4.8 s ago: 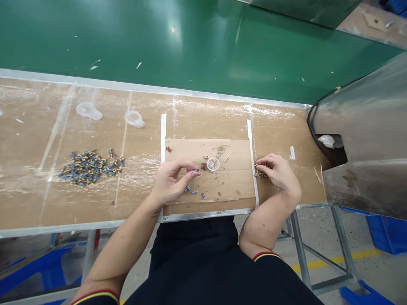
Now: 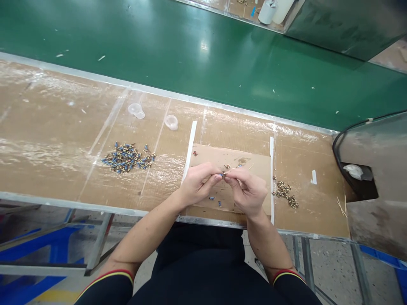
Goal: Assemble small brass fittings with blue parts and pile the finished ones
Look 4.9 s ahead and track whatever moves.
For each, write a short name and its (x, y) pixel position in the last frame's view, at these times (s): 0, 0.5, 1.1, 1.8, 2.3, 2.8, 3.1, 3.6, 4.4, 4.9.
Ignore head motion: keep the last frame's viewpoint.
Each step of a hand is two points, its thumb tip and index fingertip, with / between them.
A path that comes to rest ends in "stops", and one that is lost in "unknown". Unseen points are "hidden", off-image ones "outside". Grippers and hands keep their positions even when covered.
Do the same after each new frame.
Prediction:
small blue part: (223, 175) (220, 179) (200, 168) hidden hidden hidden hidden hidden hidden hidden
small brass fitting: (225, 175) (224, 176) (204, 167) hidden hidden hidden hidden hidden hidden hidden
wooden toothpick: hidden hidden hidden hidden hidden hidden hidden (250, 170) (241, 177) (252, 174)
left hand: (223, 177)/(224, 179) (223, 181)/(224, 182) (199, 172)/(199, 173) (198, 194)/(204, 190) (203, 190)/(202, 192) (221, 174)/(219, 178) (220, 174)/(215, 174) (222, 175)/(222, 173) (225, 179)/(228, 181) (224, 178)/(225, 181)
right hand: (228, 175)/(223, 177) (225, 177)/(221, 180) (235, 173)/(237, 159) (252, 163)/(246, 162) (235, 168)/(230, 168) (231, 171)/(232, 176) (232, 170)/(234, 178) (255, 164)/(255, 173) (247, 172)/(247, 179) (255, 169)/(255, 175)

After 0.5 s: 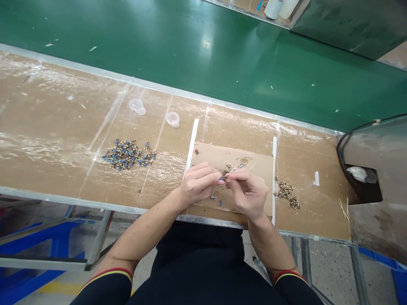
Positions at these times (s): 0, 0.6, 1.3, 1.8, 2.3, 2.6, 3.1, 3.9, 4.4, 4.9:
small blue part: (223, 179) (202, 167) hidden hidden hidden hidden hidden hidden hidden hidden
small brass fitting: (226, 176) (205, 166) hidden hidden hidden hidden hidden hidden hidden hidden
wooden toothpick: hidden hidden hidden hidden hidden hidden (253, 170) (244, 177) (256, 175) hidden
left hand: (225, 181)/(226, 182) (200, 171)/(200, 172) (199, 193)/(206, 189) (204, 189)/(203, 191) (223, 173)/(222, 178) (222, 173)/(217, 174) (224, 175)/(224, 173) (227, 179)/(231, 180) (226, 178)/(228, 181) (224, 172)/(221, 173)
right hand: (228, 177)/(223, 180) (237, 173)/(240, 158) (255, 163)/(249, 161) (237, 167)/(232, 168) (233, 170)/(234, 176) (234, 170)/(236, 177) (258, 165)/(258, 174) (250, 172)/(250, 180) (259, 169)/(258, 176) (289, 161)/(286, 167)

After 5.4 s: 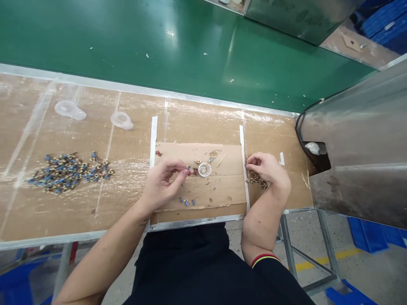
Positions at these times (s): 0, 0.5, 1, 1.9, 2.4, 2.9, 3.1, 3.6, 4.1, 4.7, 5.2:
small blue part: (189, 169) (194, 172) (194, 174) (193, 177) stops
small brass fitting: hidden (225, 164) (201, 172) (196, 176) stops
left hand: (187, 171)/(185, 170) (193, 174)/(194, 174) (192, 177)/(195, 177) (192, 178)/(194, 183) (191, 179)/(193, 185) (193, 180)/(193, 186) (194, 181)/(193, 183) (194, 180)/(197, 178) stops
right hand: (246, 166)/(247, 166) (224, 165)/(224, 165) (200, 173)/(200, 171) (197, 177)/(195, 181) (196, 179)/(194, 183) (197, 179)/(194, 185) (197, 179)/(196, 184) (196, 178)/(196, 182) (198, 177)/(194, 182) (196, 178)/(193, 184) (194, 178)/(192, 184)

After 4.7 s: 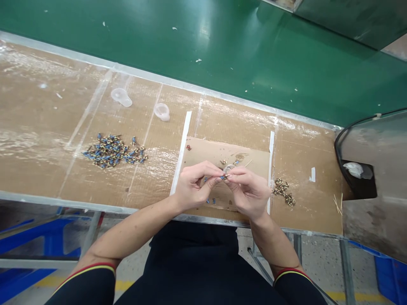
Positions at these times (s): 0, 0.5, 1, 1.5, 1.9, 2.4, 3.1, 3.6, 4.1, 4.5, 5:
small blue part: (223, 178) (223, 178) (224, 177) (224, 178) (224, 181) (224, 176) (216, 173) hidden hidden hidden hidden
left hand: (222, 178)/(225, 179) (222, 179)/(225, 179) (223, 179)/(228, 175) (223, 180)/(228, 179) (224, 182)/(230, 181) (224, 179)/(227, 178) (213, 174)/(215, 180) (142, 157)/(139, 166) (144, 156)/(139, 169) (158, 174)/(154, 186) (201, 193)/(201, 197)
right hand: (225, 179)/(224, 184) (224, 178)/(224, 184) (227, 176)/(222, 175) (227, 178)/(222, 180) (226, 180)/(222, 185) (230, 176)/(221, 176) (240, 170)/(232, 172) (262, 164)/(263, 172) (259, 165)/(260, 174) (262, 163)/(257, 173) (235, 162)/(231, 163)

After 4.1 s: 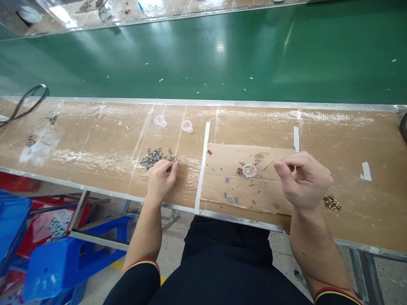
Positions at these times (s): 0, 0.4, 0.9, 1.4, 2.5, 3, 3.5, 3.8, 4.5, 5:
small blue part: (225, 195) (225, 195) hidden hidden (228, 150) (224, 150) (223, 152) (229, 152) (238, 159) (247, 167)
left hand: (176, 162)/(174, 172) (186, 174)/(184, 184) (224, 192)/(224, 196) (234, 153)/(232, 154) (227, 151)/(226, 146) (223, 147)/(223, 147) (223, 146)/(223, 150) (230, 153)/(233, 148) (240, 162)/(237, 161) (246, 172)/(246, 168)
right hand: (273, 160)/(276, 169) (277, 158)/(274, 169) (254, 161)/(250, 163) (247, 170)/(245, 175) (248, 168)/(248, 172) (248, 168)/(249, 173) (248, 167)/(248, 172) (248, 167)/(247, 172) (259, 164)/(261, 168) (270, 166)/(276, 171)

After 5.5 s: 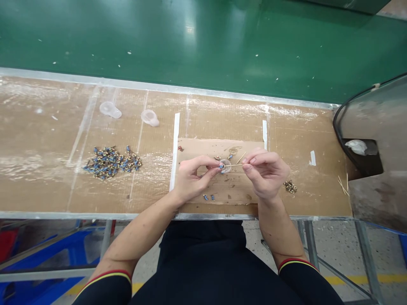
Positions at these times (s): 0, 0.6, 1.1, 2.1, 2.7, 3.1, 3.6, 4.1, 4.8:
wooden toothpick: (234, 165) (244, 164) hidden hidden hidden hidden hidden hidden hidden
small blue part: (221, 166) (219, 167) (214, 170) (213, 164) (211, 162) (212, 161) (219, 168) (222, 170) (223, 173)
small brass fitting: hidden hidden hidden hidden hidden hidden (245, 172) (232, 172) (227, 173)
left hand: (220, 170)/(221, 166) (221, 169)/(219, 165) (217, 172)/(212, 167) (215, 167)/(210, 164) (214, 165)/(209, 162) (215, 166)/(209, 162) (222, 169)/(218, 168) (223, 173)/(220, 171) (224, 175)/(222, 173)
right hand: (242, 164)/(248, 168) (256, 162)/(259, 166) (230, 166)/(229, 169) (274, 170)/(275, 172) (276, 163)/(272, 161) (269, 165)/(269, 166) (244, 171)/(243, 172) (227, 174)/(229, 170) (228, 174)/(232, 166)

